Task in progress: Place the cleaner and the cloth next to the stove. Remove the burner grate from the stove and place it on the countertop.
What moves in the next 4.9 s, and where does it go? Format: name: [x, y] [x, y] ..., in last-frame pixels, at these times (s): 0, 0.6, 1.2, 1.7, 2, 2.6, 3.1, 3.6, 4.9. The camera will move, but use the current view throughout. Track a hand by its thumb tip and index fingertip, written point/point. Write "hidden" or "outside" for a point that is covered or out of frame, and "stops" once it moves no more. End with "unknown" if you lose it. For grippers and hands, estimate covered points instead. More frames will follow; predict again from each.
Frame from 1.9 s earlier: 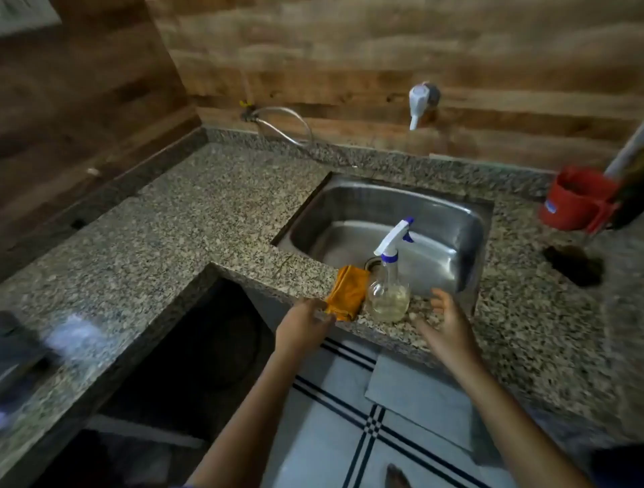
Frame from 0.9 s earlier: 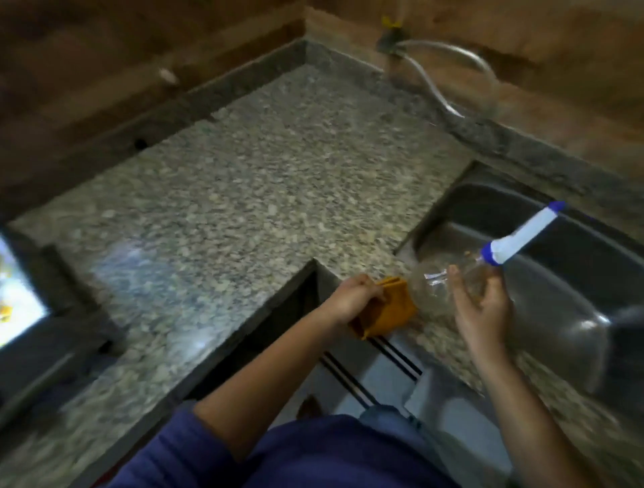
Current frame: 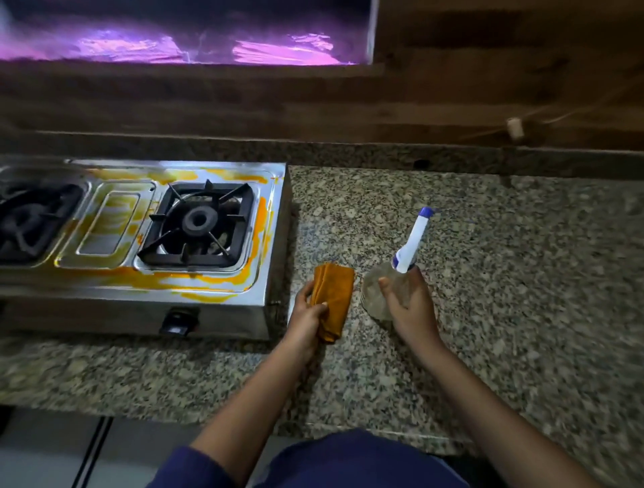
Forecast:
orange cloth: [333, 299] [329, 297] [297, 296] stops
clear spray bottle with white and blue nozzle: [391, 281] [395, 290] [383, 295] stops
black square burner grate: [198, 224] [198, 224] [198, 224] [204, 221] [197, 214] [160, 211] [129, 209] outside outside
black square burner grate: [32, 222] [32, 222] [32, 222] [32, 222] [32, 222] [18, 223] outside outside outside
left hand: [328, 306]/[317, 282] [337, 336]/[326, 302] [98, 326]/[110, 300] [80, 352]/[92, 309] [3, 305]/[8, 271] outside outside outside outside
right hand: [381, 279]/[391, 263] [376, 310]/[419, 282] [203, 266]/[216, 250] [214, 239]/[222, 235] [202, 232]/[209, 224] [155, 224]/[157, 217] [112, 223]/[111, 218] outside outside

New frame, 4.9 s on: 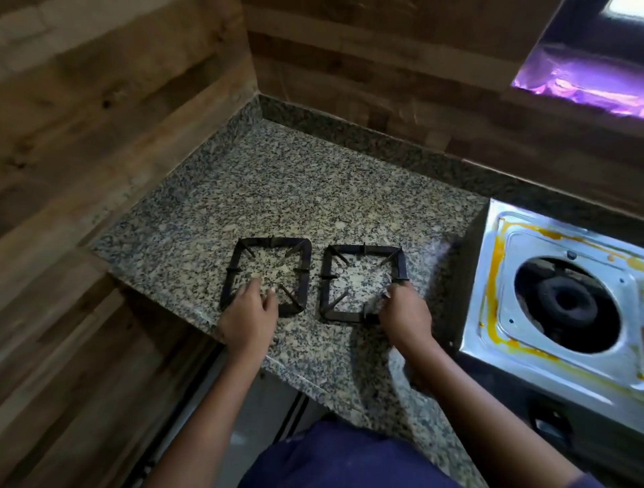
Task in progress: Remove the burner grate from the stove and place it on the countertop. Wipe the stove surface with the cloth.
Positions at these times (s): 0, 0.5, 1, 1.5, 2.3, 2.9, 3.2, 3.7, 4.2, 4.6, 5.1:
black square burner grate: [363, 284] [378, 280] stops
left hand: [270, 290]/[260, 282] [520, 300]/[518, 281] outside outside outside outside outside outside outside outside outside
right hand: [392, 302]/[388, 302] [584, 343]/[576, 326] outside outside outside outside outside outside outside outside outside

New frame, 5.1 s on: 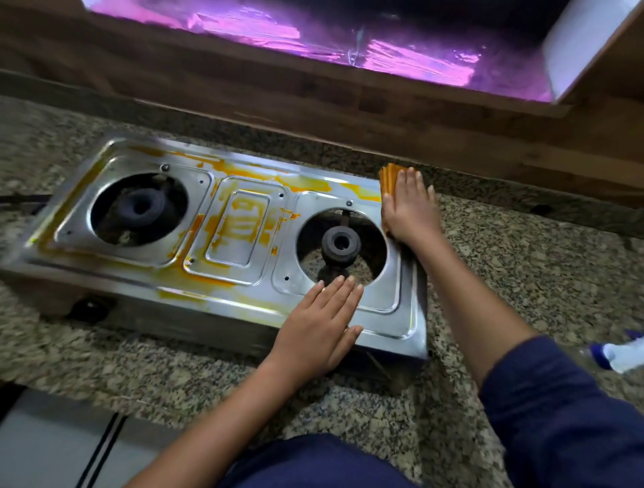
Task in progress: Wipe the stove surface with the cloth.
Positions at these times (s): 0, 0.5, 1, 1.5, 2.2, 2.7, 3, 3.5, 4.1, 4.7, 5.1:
orange cloth: [391, 184] [403, 191] [283, 167] [248, 250] [179, 262] [222, 262] [129, 260] [200, 238] [266, 177] [190, 194] [198, 197]
left hand: [357, 323]/[355, 287] [358, 323]/[356, 288] [356, 327]/[353, 292] [235, 319]/[217, 277] [136, 300]/[128, 260] [112, 310]/[114, 258] [19, 301]/[47, 244] [111, 271]/[113, 222] [202, 275]/[189, 233] [204, 272]/[179, 230] [210, 284]/[188, 237]
right hand: [388, 193]/[406, 170] [399, 199]/[417, 176] [283, 182]/[291, 154] [264, 272]/[249, 244] [159, 279]/[175, 239] [194, 275]/[229, 240] [130, 289]/[123, 253] [204, 240]/[204, 223] [243, 184]/[267, 160] [187, 209]/[194, 185] [208, 212]/[202, 189]

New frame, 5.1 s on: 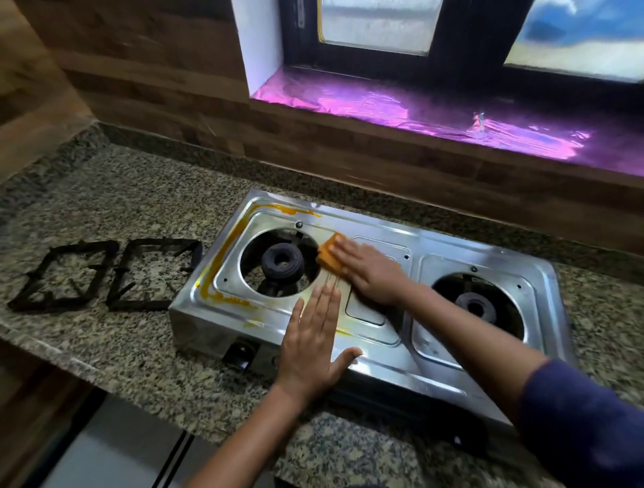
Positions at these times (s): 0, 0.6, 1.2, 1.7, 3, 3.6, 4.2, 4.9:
orange cloth: [333, 255] [313, 343] [315, 336] [335, 255] [356, 321] [339, 278] [220, 296] [171, 273]
left hand: [362, 343]/[334, 294] [296, 314]/[295, 282] [276, 356]/[260, 314] [263, 364]/[263, 322] [275, 369]/[260, 322] [258, 378]/[254, 326] [187, 339]/[178, 301] [122, 316]/[172, 296]
right hand: [344, 269]/[334, 246] [326, 359]/[306, 340] [324, 351]/[310, 333] [326, 269]/[336, 243] [342, 336]/[352, 300] [324, 292]/[346, 264] [212, 322]/[223, 286] [162, 296]/[180, 264]

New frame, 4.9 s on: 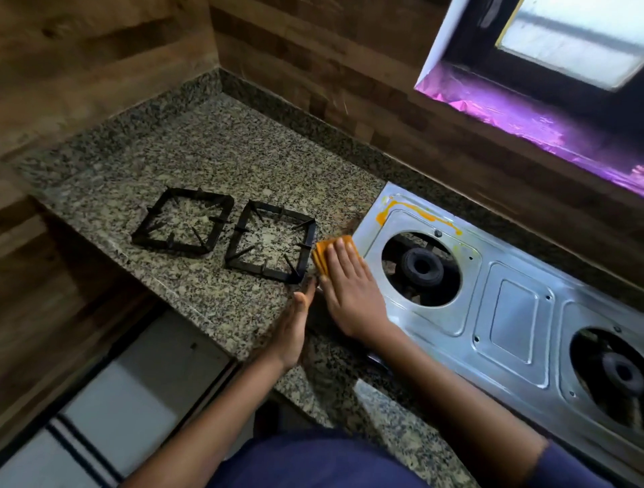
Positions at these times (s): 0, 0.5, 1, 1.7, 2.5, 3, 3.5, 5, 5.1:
orange cloth: [329, 255] [348, 223] [357, 205] [377, 187] [446, 209] [407, 201] [441, 228] [335, 293] [350, 301]
left hand: [306, 292]/[317, 276] [296, 284]/[322, 277] [304, 281]/[323, 277] [377, 226]/[368, 206] [386, 235]/[380, 213] [385, 233]/[379, 211] [385, 230]/[377, 206] [384, 191]/[392, 207] [403, 210]/[391, 214]
right hand: [324, 277]/[332, 246] [342, 237]/[352, 217] [354, 214]/[362, 197] [375, 200]/[381, 180] [436, 217]/[457, 205] [413, 221]/[407, 202] [449, 243]/[442, 226] [343, 303]/[322, 288] [368, 320]/[344, 301]

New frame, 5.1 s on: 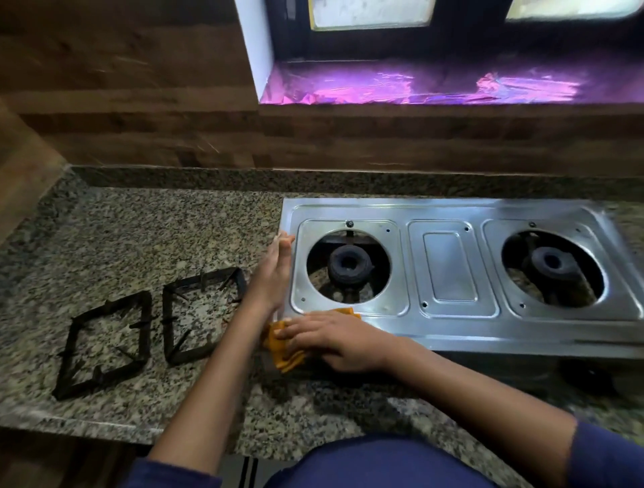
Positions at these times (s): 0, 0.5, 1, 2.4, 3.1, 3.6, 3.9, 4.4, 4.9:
orange cloth: [294, 340] [387, 236] [286, 227] [278, 226] [368, 319] [337, 321] [266, 278] [402, 285] [348, 200]
left hand: [288, 236]/[294, 232] [319, 267]/[303, 241] [300, 256]/[283, 231] [193, 268]/[239, 256] [286, 275]/[287, 254] [253, 263]/[282, 252] [232, 249]/[273, 250] [304, 272]/[288, 250] [305, 274]/[290, 251]
right hand: [319, 348]/[288, 344] [389, 252]/[383, 226] [304, 244]/[282, 232] [283, 247]/[278, 219] [380, 315]/[370, 297] [345, 337]/[335, 300] [258, 289]/[269, 257] [404, 296]/[409, 265] [347, 208]/[357, 187]

